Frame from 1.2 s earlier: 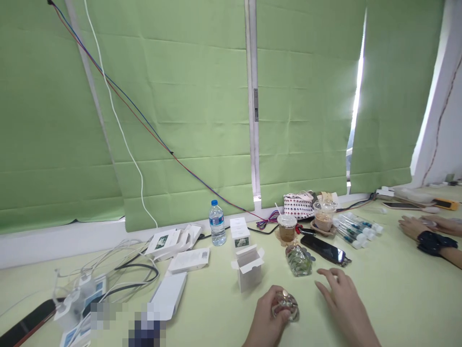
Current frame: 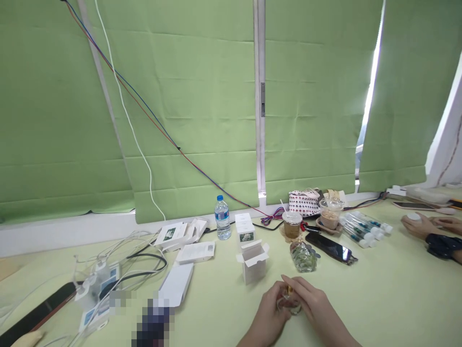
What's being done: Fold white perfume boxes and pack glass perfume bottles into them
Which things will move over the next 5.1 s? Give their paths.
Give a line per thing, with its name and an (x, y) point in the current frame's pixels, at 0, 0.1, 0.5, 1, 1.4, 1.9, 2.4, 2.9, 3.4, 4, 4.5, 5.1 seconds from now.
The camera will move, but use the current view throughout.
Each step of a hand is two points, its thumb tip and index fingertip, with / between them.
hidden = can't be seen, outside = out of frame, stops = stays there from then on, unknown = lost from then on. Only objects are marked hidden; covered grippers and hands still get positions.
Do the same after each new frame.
pink glass perfume bottle: (289, 302) (288, 301) (290, 283) (265, 249) (263, 255) (263, 264) hidden hidden hidden hidden hidden hidden
gold bottle cap: (290, 288) (289, 287) (301, 266) (277, 233) (274, 241) (271, 254) (267, 260) (264, 265) (265, 267) hidden hidden hidden
white perfume box with pink picture: (254, 266) (254, 266) (254, 266) (264, 274) (267, 280) (267, 280) (266, 276) stops
left hand: (291, 316)/(295, 290) (287, 319)/(292, 286) (254, 279)/(243, 268) (252, 281)/(253, 259) (259, 282)/(260, 266) (256, 283)/(255, 264) (255, 284)/(255, 265) (255, 281)/(258, 262) (257, 280)/(251, 261) (257, 280)/(255, 260) (257, 281)/(253, 257) (257, 281)/(256, 264)
right hand: (295, 294)/(280, 278) (295, 300)/(281, 276) (299, 277)/(302, 255) (276, 244)/(280, 222) (273, 251)/(275, 230) (275, 263)/(265, 248) (271, 264)/(262, 266) (281, 249)/(274, 246) (285, 252)/(272, 254) (280, 261)/(269, 255) (271, 257)/(268, 249) (272, 260)/(270, 245)

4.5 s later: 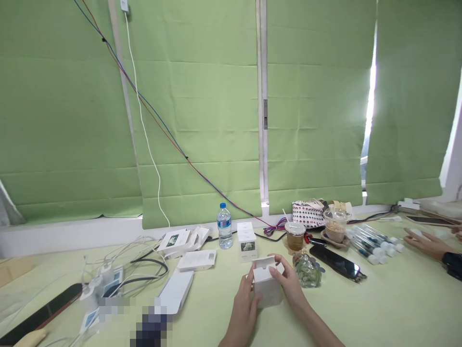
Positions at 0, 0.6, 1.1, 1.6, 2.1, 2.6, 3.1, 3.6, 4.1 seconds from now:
left hand: (257, 292)/(253, 266) (258, 292)/(256, 274) (257, 294)/(259, 278) (258, 291)/(262, 277) (259, 294)/(259, 275) (256, 289)/(254, 275) (256, 292)/(255, 275) (256, 294)/(259, 280) (264, 306)/(268, 284)
right hand: (272, 266)/(270, 258) (273, 269)/(271, 255) (273, 270)/(271, 257) (279, 263)/(270, 262) (275, 272)/(267, 268) (271, 269)/(263, 270) (272, 268)/(263, 269) (277, 272)/(266, 273) (274, 266)/(270, 263)

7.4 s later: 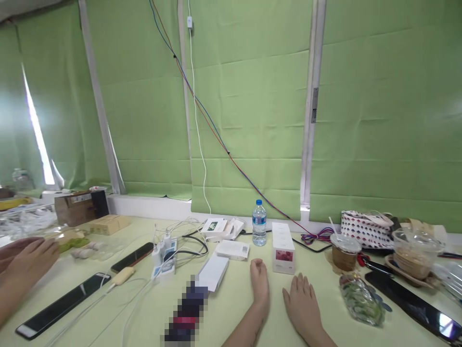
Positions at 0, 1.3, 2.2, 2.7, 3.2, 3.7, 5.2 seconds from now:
white perfume box with pink picture: (233, 250) (228, 247) (262, 300) (282, 303) (278, 320) (271, 302) (285, 330)
plain white cardboard insert: (213, 272) (264, 290) (302, 290) (307, 294) (298, 289) (296, 287) (310, 290)
left hand: (263, 266)/(266, 264) (248, 252)/(247, 244) (236, 250)/(255, 255) (262, 274)/(252, 257) (273, 285)/(272, 270) (260, 272)/(251, 254) (280, 292)/(265, 279)
right hand: (286, 292)/(292, 278) (290, 313)/(269, 281) (288, 293)/(278, 284) (288, 290)/(285, 271) (302, 281)/(300, 282) (303, 285)/(306, 285) (302, 286)/(290, 279)

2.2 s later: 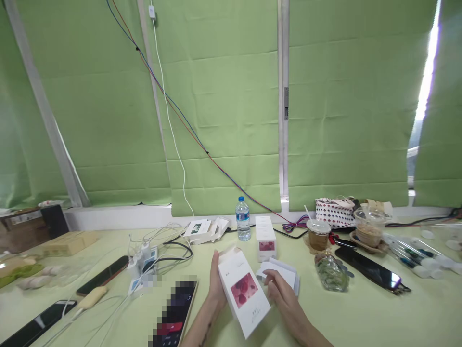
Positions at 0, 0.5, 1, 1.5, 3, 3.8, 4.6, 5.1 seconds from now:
white perfume box with pink picture: (244, 291) (264, 290) (261, 305) (253, 289) (264, 312) (253, 301) (246, 291) (248, 296)
left hand: (220, 249)/(239, 251) (246, 268)/(237, 253) (257, 276)/(257, 263) (244, 266)/(235, 251) (263, 281)/(250, 272) (252, 269)/(244, 271) (240, 262)/(239, 270) (243, 264)/(240, 266)
right hand: (271, 281)/(262, 274) (270, 278)/(268, 262) (284, 268)/(283, 269) (286, 271)/(288, 271) (283, 271)/(273, 268) (272, 273)/(278, 283) (293, 268)/(295, 268) (289, 272)/(291, 277)

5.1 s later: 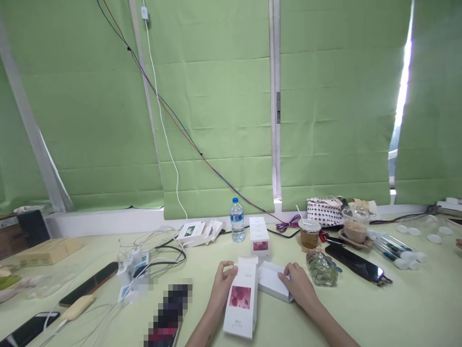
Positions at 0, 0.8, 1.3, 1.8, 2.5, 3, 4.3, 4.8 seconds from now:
white perfume box with pink picture: (242, 298) (253, 305) (255, 306) (259, 317) (257, 315) (257, 315) (254, 314) (247, 306)
plain white cardboard insert: (274, 280) (269, 272) stops
left hand: (237, 266)/(235, 268) (247, 275)/(240, 261) (251, 277)/(250, 272) (257, 288)/(255, 284) (255, 285)/(252, 278) (255, 284)/(249, 282) (253, 279)/(252, 279) (243, 271)/(244, 267)
right hand: (282, 272)/(285, 277) (270, 274)/(264, 263) (274, 268)/(265, 263) (271, 275)/(264, 269) (269, 274)/(259, 272) (268, 278)/(259, 278) (269, 281)/(258, 280) (265, 287)/(259, 272)

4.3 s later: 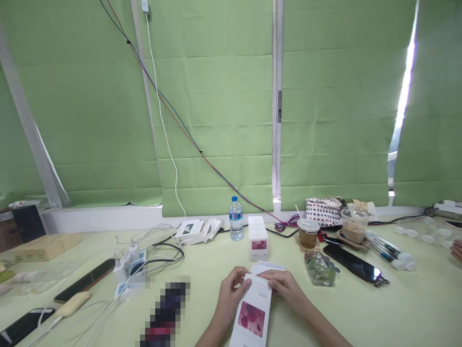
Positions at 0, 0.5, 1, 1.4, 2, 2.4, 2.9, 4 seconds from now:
white perfume box with pink picture: (252, 313) (244, 306) (245, 308) (242, 308) (256, 271) (254, 280) (253, 281) (242, 272)
plain white cardboard insert: (270, 267) (270, 267) (270, 267) (270, 267) (270, 267) (270, 267) (270, 267) (272, 277)
left hand: (251, 278)/(250, 278) (241, 270)/(242, 266) (243, 271)/(243, 272) (243, 270)/(243, 276) (247, 278)/(239, 258) (248, 285)/(250, 264) (247, 285)/(243, 257) (242, 277)/(231, 254)
right hand: (267, 281)/(256, 279) (263, 287)/(257, 271) (261, 291)/(257, 275) (261, 295)/(254, 274) (264, 280)/(264, 275) (265, 284)/(262, 265) (271, 276)/(262, 266) (284, 261)/(284, 272)

